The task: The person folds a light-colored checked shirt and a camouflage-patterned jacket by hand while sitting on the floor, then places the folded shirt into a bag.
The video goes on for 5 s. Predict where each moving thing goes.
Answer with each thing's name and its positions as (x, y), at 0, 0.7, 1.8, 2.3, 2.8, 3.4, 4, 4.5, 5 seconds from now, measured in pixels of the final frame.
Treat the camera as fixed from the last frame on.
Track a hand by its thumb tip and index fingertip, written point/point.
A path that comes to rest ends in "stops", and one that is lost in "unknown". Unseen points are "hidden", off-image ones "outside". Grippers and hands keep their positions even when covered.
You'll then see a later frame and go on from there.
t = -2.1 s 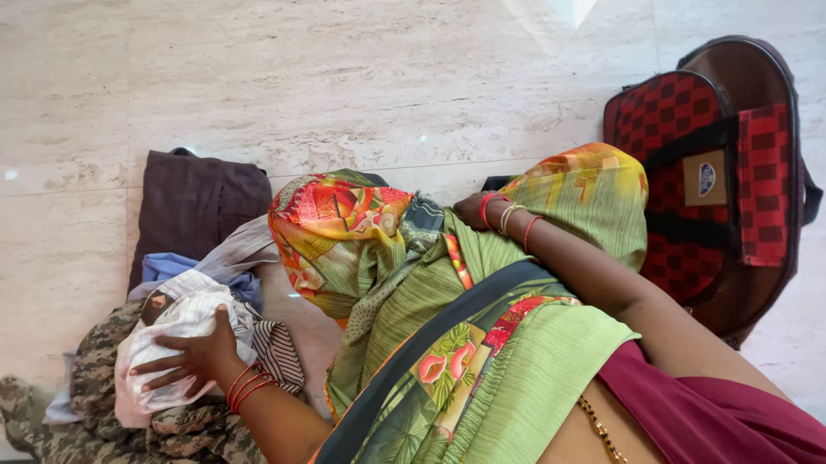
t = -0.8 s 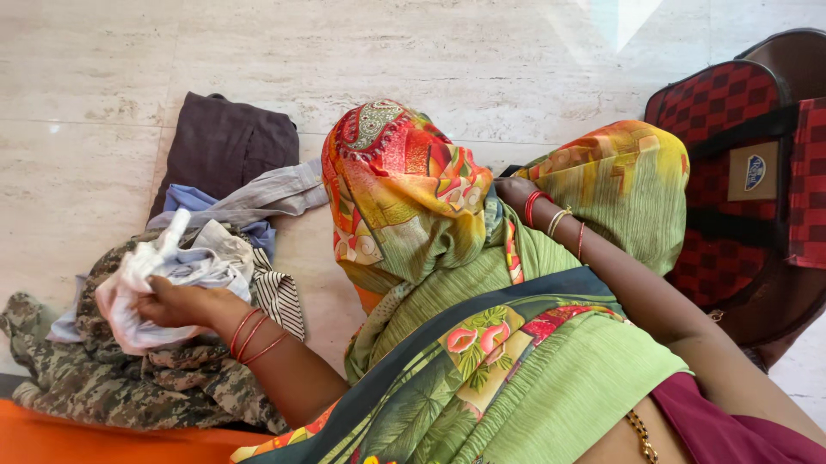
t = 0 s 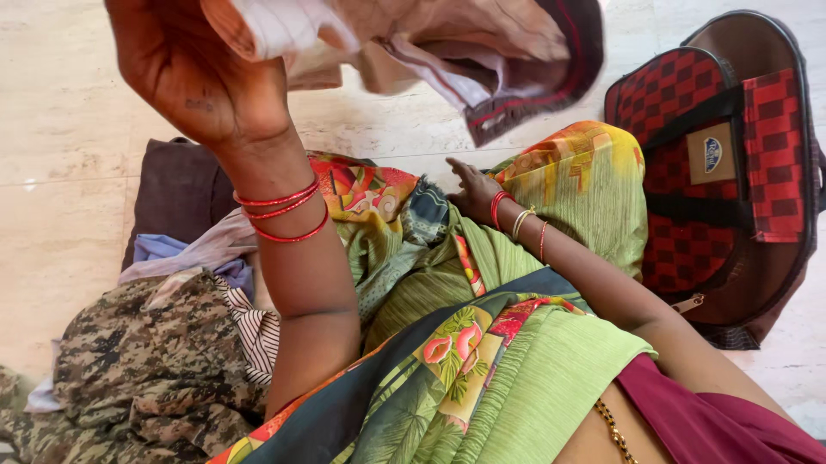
light-colored checked garment: (432, 45) (456, 88) (471, 73) (466, 90) (458, 95) (458, 96) (460, 90) stops
left hand: (140, 8)/(174, 21) (376, 109)/(366, 100) (343, 79)/(355, 86) (354, 76)/(368, 82) (401, 106)/(394, 100) (465, 130)/(463, 124) (469, 142)/(456, 153) stops
right hand: (449, 196)/(451, 163) (486, 149)/(495, 130) (592, 59)/(575, 61) (574, 71)/(561, 82) (515, 107)/(511, 109) (443, 175)/(457, 148) (451, 179)/(461, 150) stops

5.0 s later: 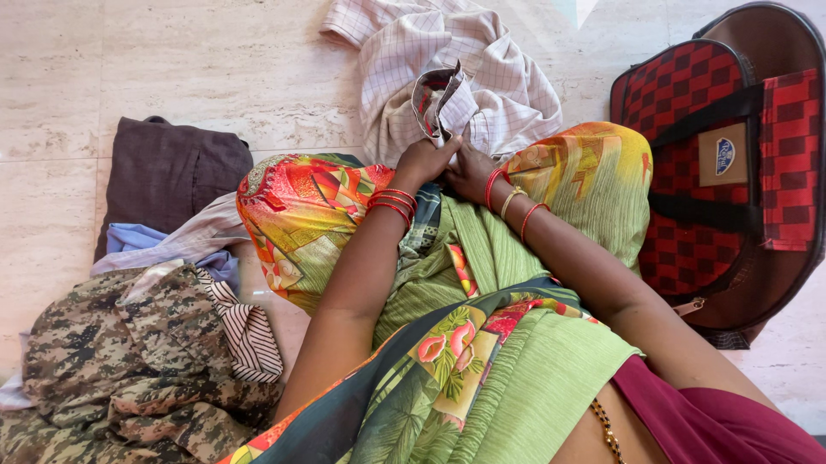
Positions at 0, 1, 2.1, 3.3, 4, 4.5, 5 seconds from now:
light-colored checked garment: (454, 80) (454, 76) outside outside (370, 102) (342, 79) (314, 96)
left hand: (459, 139)/(444, 151) (441, 127)/(443, 163) outside outside (428, 136)/(409, 93) (378, 91)/(332, 93) (443, 138)/(422, 96)
right hand: (445, 172)/(453, 144) (463, 145)/(449, 143) (438, 96)/(530, 16) outside (581, 92)/(599, 79) (503, 124)/(498, 120) (487, 98)/(500, 129)

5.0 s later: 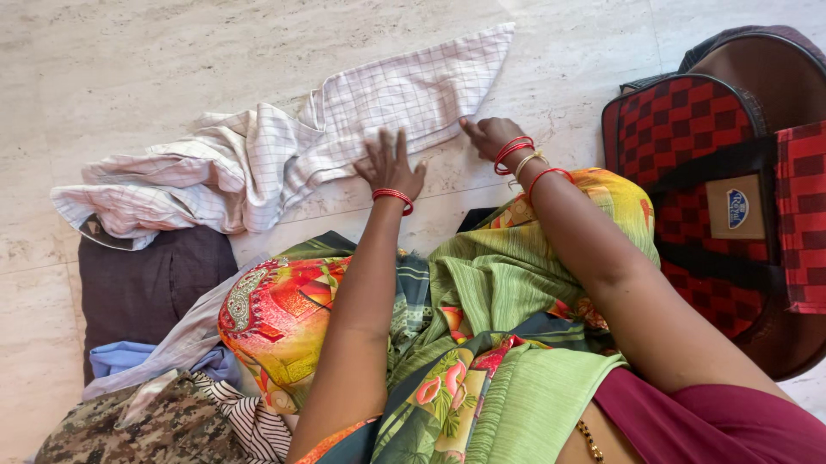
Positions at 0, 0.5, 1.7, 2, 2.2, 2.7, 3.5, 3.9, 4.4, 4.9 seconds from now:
light-colored checked garment: (294, 142) (301, 142) (324, 136) (313, 131) (312, 134) (320, 130) (312, 140) (318, 147) (324, 140) (329, 144)
left hand: (425, 165)/(400, 127) (431, 187)/(429, 149) (325, 150)/(277, 141) (312, 138)/(247, 141) (284, 138)/(223, 147) (364, 167)/(348, 151) (353, 136)/(349, 130) (383, 183)/(364, 168) (406, 172)/(392, 152) (401, 174)/(391, 153)
right hand: (462, 122)/(479, 149) (471, 89)/(514, 75) (535, 127)/(551, 101) (545, 133)/(550, 103) (551, 121)/(549, 98) (560, 108)/(573, 106) (558, 84)/(572, 72) (567, 107)/(583, 92) (566, 104)/(579, 101) (569, 86)/(583, 91)

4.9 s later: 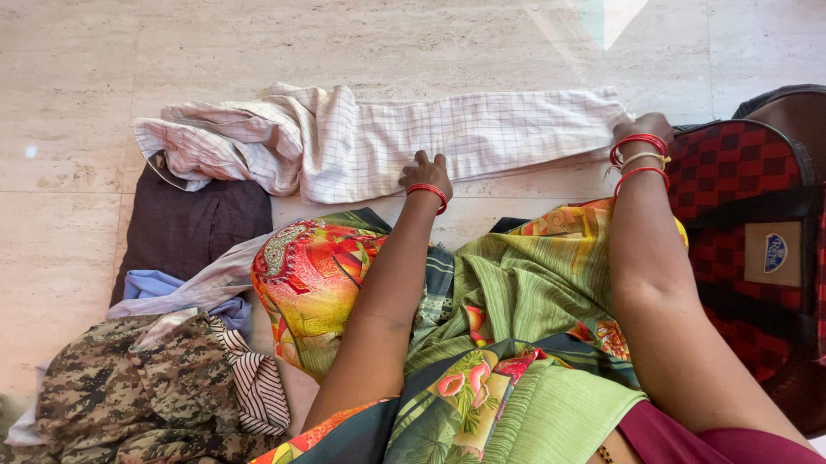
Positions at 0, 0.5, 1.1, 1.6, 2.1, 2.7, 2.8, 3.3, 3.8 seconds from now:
light-colored checked garment: (377, 144) (370, 132) (367, 137) (366, 139) (349, 132) (339, 134) (340, 131) (338, 118) (334, 124)
left hand: (443, 184)/(436, 162) (462, 210)/(439, 146) (461, 235)/(434, 148) (460, 236)/(434, 149) (465, 233)/(441, 146) (468, 231)/(442, 146) (467, 230)/(443, 145) (359, 155)/(338, 142) (298, 303)/(278, 284)
right hand: (622, 127)/(634, 133) (592, 124)/(622, 124) (584, 125)/(612, 123) (585, 123)/(602, 117) (525, 103)/(523, 79) (485, 159)/(476, 131) (484, 152)/(479, 125) (483, 159)/(481, 125) (478, 167)/(475, 135)

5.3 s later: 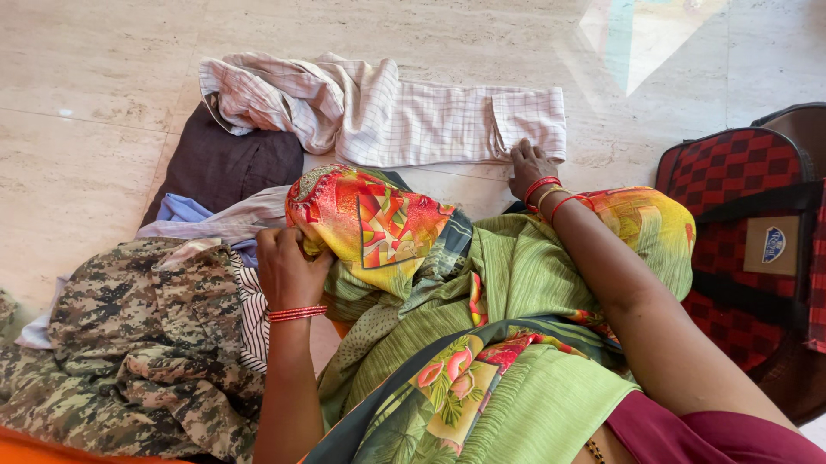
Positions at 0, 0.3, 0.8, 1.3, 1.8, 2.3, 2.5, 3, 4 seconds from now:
light-colored checked garment: (385, 116) (385, 115) (391, 119) (383, 120) (422, 131) (440, 129) (426, 121) (410, 119) (426, 124)
left hand: (334, 249)/(300, 236) (401, 194)/(380, 195) (474, 197)/(461, 151) (470, 206)/(452, 157) (494, 199)/(488, 168) (481, 203)/(471, 167) (483, 204)/(472, 169) (482, 200)/(472, 170) (475, 197)/(460, 150)
right hand: (510, 182)/(513, 149) (514, 183)/(516, 150) (552, 153)/(562, 135) (548, 153)/(557, 154) (624, 149)/(637, 151) (648, 142)/(672, 139) (589, 117)/(608, 103) (506, 158)/(518, 127) (546, 151)/(564, 130)

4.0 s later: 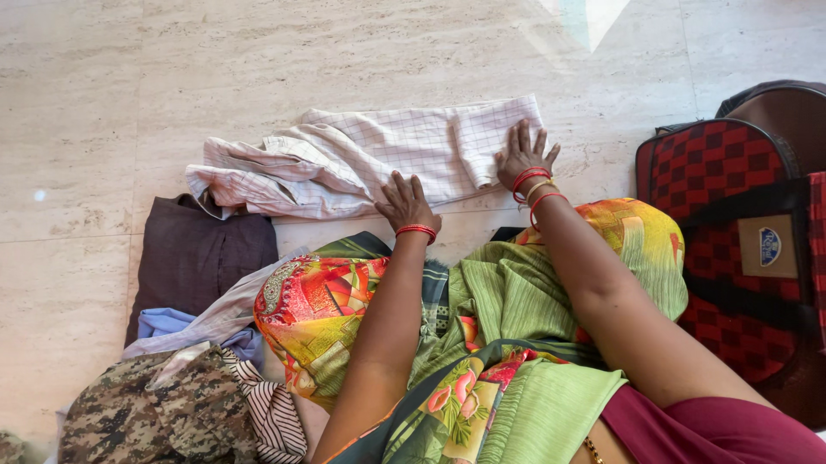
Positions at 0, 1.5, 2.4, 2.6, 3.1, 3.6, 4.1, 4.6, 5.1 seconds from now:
light-colored checked garment: (372, 157) (378, 163) (437, 143) (438, 144) (434, 139) (431, 152) (424, 162) (399, 163) (392, 161)
left hand: (439, 219)/(412, 175) (450, 216)/(405, 188) (342, 144)/(296, 139) (271, 115)/(215, 174) (282, 148)/(245, 169) (271, 195)/(243, 222) (434, 177)/(393, 168) (409, 185)/(358, 169) (435, 181)/(387, 160)
right hand: (499, 153)/(513, 125) (443, 196)/(467, 156) (529, 152)/(574, 118) (532, 149)/(577, 116) (528, 145)/(577, 108) (521, 147)/(573, 113) (508, 165)/(557, 128) (474, 184)/(510, 139) (479, 218)/(505, 138)

